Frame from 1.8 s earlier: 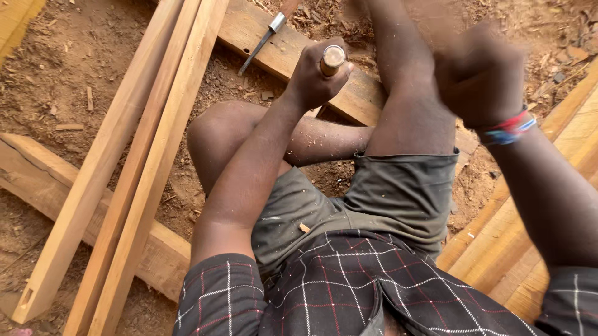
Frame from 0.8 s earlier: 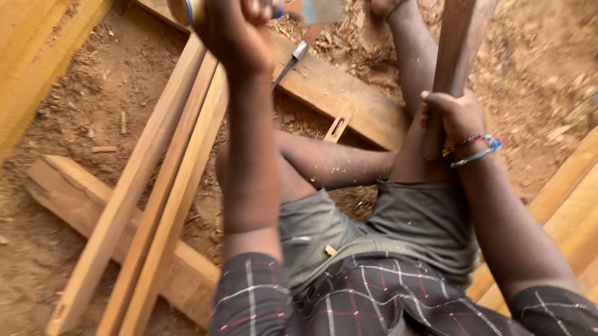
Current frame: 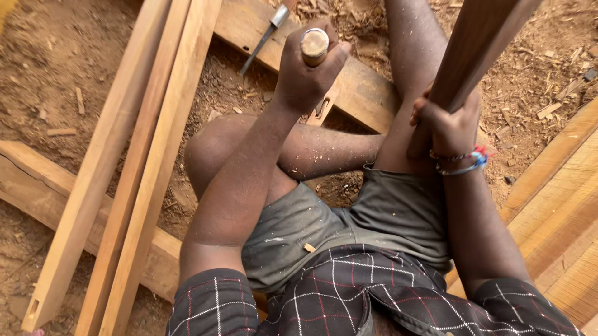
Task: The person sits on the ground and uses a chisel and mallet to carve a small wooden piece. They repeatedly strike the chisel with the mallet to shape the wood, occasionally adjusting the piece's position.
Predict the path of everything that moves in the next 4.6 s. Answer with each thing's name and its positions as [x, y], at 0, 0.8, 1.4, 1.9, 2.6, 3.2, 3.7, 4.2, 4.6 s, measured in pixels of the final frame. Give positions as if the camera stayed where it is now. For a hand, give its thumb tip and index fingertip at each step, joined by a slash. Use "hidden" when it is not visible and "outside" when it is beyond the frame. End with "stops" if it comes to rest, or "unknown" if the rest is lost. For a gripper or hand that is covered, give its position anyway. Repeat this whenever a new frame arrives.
wooden-handled chisel with blue ring: [314, 52] [337, 82] [282, 48] [300, 59] [298, 63] [303, 65] [310, 55] [309, 57] [307, 66]
wooden club mallet: [472, 51] [407, 50] [448, 51] [387, 57] [388, 70] [386, 69] [388, 72] [519, 44] [361, 36]
left hand: [345, 48]/[328, 61] [354, 74]/[349, 67] [308, 45]/[293, 38] [337, 45]/[322, 60] [330, 49]/[321, 66] [335, 50]/[325, 67] [339, 43]/[333, 53] [341, 46]/[328, 62] [334, 54]/[322, 59]
right hand: [421, 102]/[431, 96] [460, 105]/[491, 105] [417, 100]/[418, 100] [382, 104]/[380, 110] [386, 105]/[383, 112] [383, 105]/[380, 111] [384, 104]/[381, 111] [446, 81]/[455, 75] [457, 48]/[486, 39]

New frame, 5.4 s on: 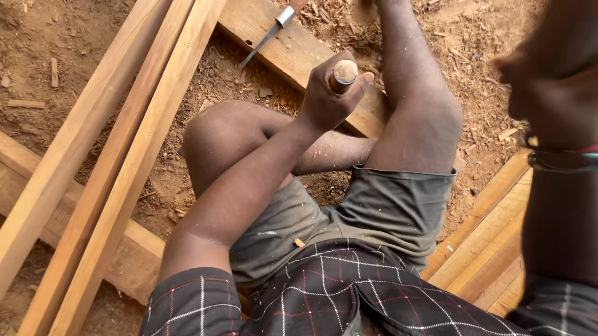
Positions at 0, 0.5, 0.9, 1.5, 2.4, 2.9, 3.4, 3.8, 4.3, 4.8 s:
wooden-handled chisel with blue ring: [341, 79] [342, 88] [336, 94] [342, 84] hidden hidden [327, 81] [344, 47] [304, 53] [345, 60]
wooden club mallet: [565, 37] [398, 56] [378, 68] outside [378, 75] [371, 71] [372, 60] [430, 68] [448, 77] [462, 92]
left hand: [369, 74]/[351, 82] [370, 86]/[359, 90] [362, 86]/[350, 85] [378, 84]/[362, 89] [370, 86]/[363, 89] [368, 83]/[361, 87] [357, 85]/[348, 85] [361, 46]/[353, 48] [342, 45]/[331, 50] [369, 60]/[357, 68]
right hand: [489, 79]/[506, 71] [477, 93]/[495, 83] [460, 104]/[475, 97] [522, 112]/[537, 122] [485, 102]/[496, 99] [471, 99]/[489, 97] [448, 102]/[464, 95] [422, 133]/[430, 118] [433, 117]/[434, 119] [433, 134]/[441, 136]

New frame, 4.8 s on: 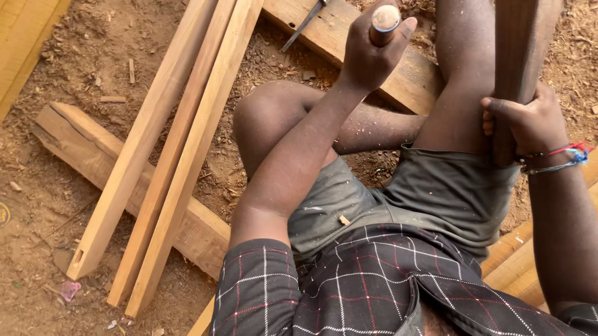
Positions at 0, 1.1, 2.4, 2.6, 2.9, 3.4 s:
wooden-handled chisel with blue ring: [382, 28] [387, 34] [377, 29] [380, 40] [383, 54] [368, 70]
wooden club mallet: [519, 51] outside outside outside [468, 20] [439, 31]
left hand: [407, 25]/[395, 35] [411, 35]/[406, 42] [406, 28]/[393, 36] [406, 36]/[396, 44] [404, 53]/[394, 55] [390, 61]/[380, 63]
right hand: [484, 102]/[493, 103] [546, 31]/[570, 27] outside [568, 52]/[577, 59] [524, 66]/[559, 54] [474, 97]/[486, 79]

